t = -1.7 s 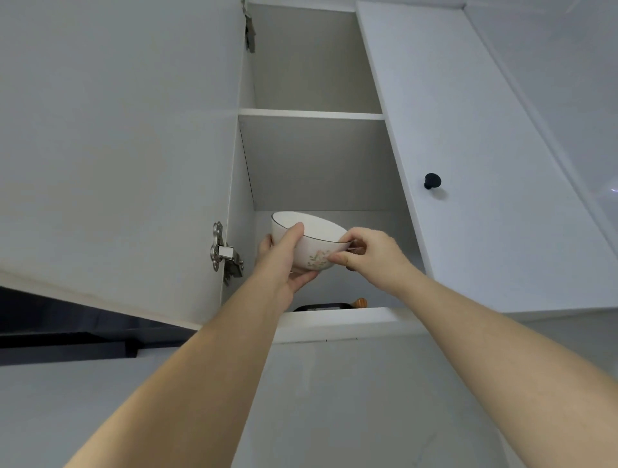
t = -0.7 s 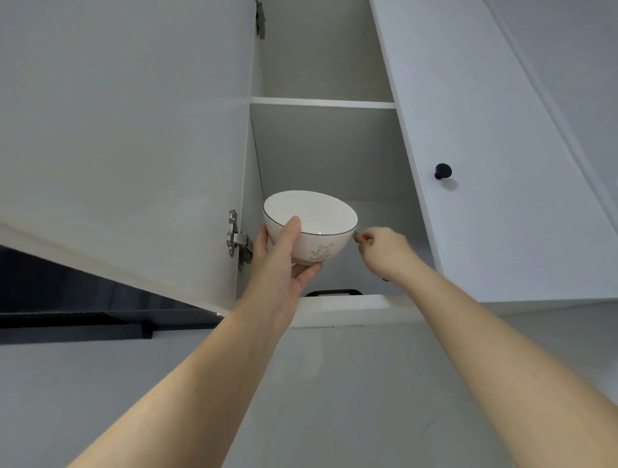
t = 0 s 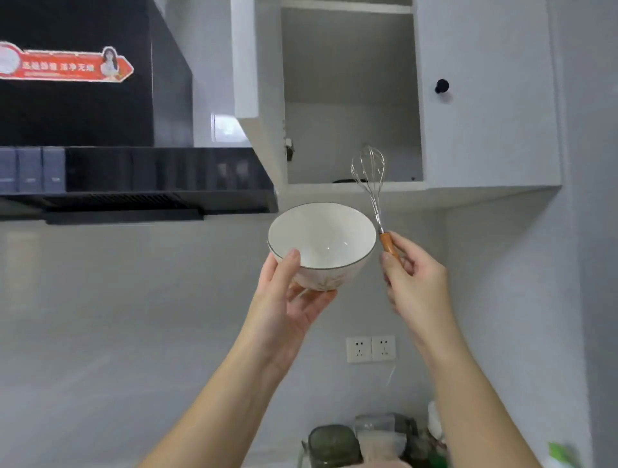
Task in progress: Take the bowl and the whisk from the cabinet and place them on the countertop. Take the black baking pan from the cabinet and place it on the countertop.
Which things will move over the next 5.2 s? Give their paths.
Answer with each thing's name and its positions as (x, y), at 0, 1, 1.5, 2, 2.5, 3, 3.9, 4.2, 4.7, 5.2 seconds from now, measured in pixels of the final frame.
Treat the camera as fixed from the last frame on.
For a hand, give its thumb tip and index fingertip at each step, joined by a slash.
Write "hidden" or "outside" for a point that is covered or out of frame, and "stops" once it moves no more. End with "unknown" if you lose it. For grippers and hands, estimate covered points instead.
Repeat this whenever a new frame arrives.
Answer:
white ceramic bowl: (322, 244) outside outside outside outside outside outside outside hidden hidden
wire whisk with orange handle: (379, 214) outside outside outside outside outside outside outside outside hidden
left hand: (301, 253)/(306, 241) outside outside outside outside outside outside outside outside outside
right hand: (384, 252)/(379, 227) outside outside outside outside outside outside outside outside outside

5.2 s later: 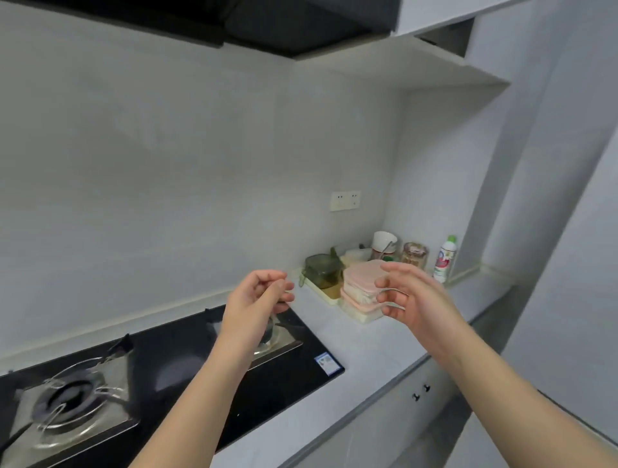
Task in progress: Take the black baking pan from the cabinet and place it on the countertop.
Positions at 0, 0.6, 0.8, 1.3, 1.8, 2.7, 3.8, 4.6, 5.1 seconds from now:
round black baking pan: hidden (432, 41) (432, 41) (432, 41) (425, 34) (451, 28) outside (547, 98) (505, 110)
white cabinet door with black knob: (439, 12) (439, 12) (439, 12) outside outside outside outside outside outside
left hand: (282, 284)/(285, 278) (445, 77)/(453, 67) (471, 43)/(470, 27) (458, 11)/(452, 4) (431, 35)/(428, 43) (426, 20)/(416, 22) (454, 42)/(444, 55) (501, 24)/outside (451, 53)/(472, 31)
right hand: (384, 274)/(379, 266) (490, 123)/(484, 118) (482, 86)/(476, 82) (451, 36)/(443, 28) (438, 27)/(424, 29) (471, 13)/(462, 8) outside (559, 109)/(551, 98) (508, 119)/(508, 111)

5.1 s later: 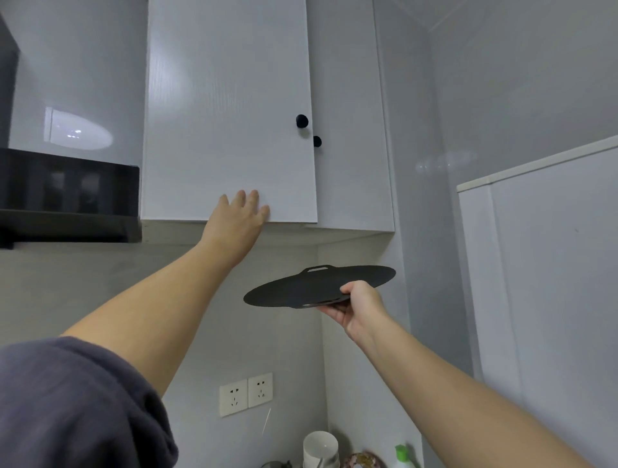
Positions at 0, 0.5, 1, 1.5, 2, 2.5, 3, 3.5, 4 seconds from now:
round black baking pan: (319, 287) (310, 288) (308, 306) (169, 421) hidden hidden hidden hidden hidden
white cabinet door with black knob: (230, 101) (225, 117) (229, 139) (229, 139) hidden hidden hidden hidden hidden
left hand: (237, 227)/(260, 201) (237, 231)/(257, 205) (240, 292)/(238, 271) (90, 455)/(104, 448) unknown
right hand: (340, 295)/(332, 284) (332, 297)/(325, 288) (323, 318)/(318, 309) (210, 434)/(209, 417) outside unknown

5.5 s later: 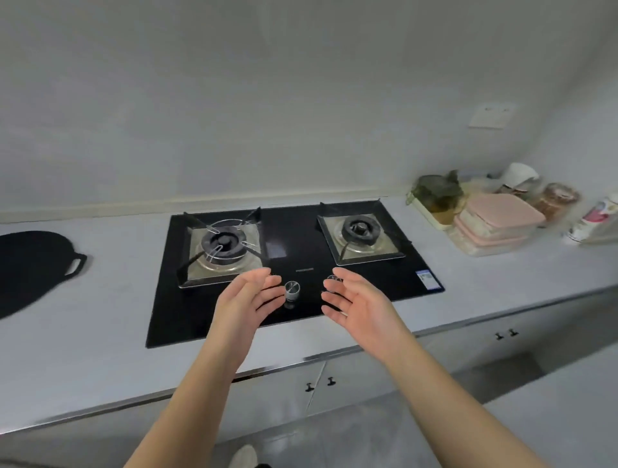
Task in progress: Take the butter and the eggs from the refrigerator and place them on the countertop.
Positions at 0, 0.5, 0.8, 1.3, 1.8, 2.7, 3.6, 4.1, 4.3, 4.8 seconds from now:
left hand: (262, 277)/(271, 272) (443, 247)/(447, 244) (516, 215)/(517, 217) outside outside outside outside outside outside unknown
right hand: (341, 282)/(329, 271) (511, 268)/(494, 260) (578, 246)/(568, 239) outside outside outside outside outside outside unknown

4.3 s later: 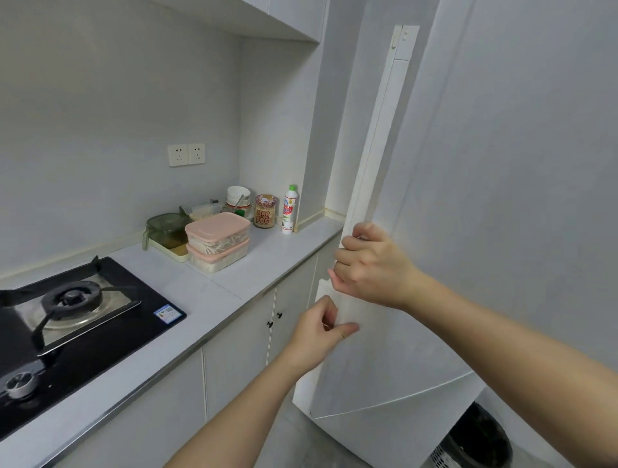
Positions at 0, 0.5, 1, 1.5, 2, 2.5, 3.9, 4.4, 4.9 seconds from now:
white upper refrigerator door: (492, 212) (531, 237) (552, 254) (565, 302) stops
gold and blue butter packet: hidden hidden hidden (520, 321) (520, 321) (520, 321) (520, 321) (518, 318) (540, 243)
gold and blue butter packet: hidden hidden hidden (528, 349) (528, 349) (528, 349) (528, 349) (528, 350) (546, 285)
left hand: (357, 326)/(331, 324) outside outside (379, 465)/(382, 467) (295, 272)/(295, 270) (362, 217)/(362, 212) (508, 302)/(546, 311) (498, 319)/(522, 327) (549, 247)/(547, 241)
right hand: (332, 256)/(353, 265) (488, 404)/(526, 421) outside outside (357, 280)/(343, 277) (403, 223)/(394, 216) (538, 325)/(569, 324) (520, 337)/(552, 350) (560, 281)/(558, 275)

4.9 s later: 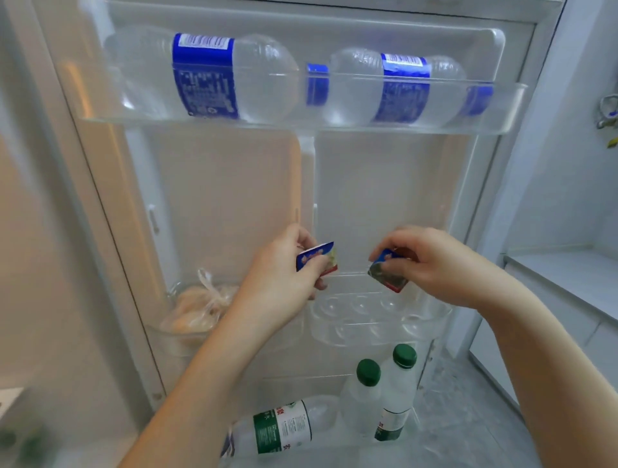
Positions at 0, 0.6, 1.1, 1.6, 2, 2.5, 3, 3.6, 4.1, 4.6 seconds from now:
gold and blue butter packet: (318, 259) (16, 364) hidden hidden hidden hidden hidden hidden hidden outside
gold and blue butter packet: (388, 270) (163, 313) outside hidden hidden hidden hidden hidden hidden outside
left hand: (323, 254)/(318, 252) (43, 365)/(25, 320) unknown
right hand: (383, 260)/(370, 259) (155, 327)/(132, 301) outside unknown

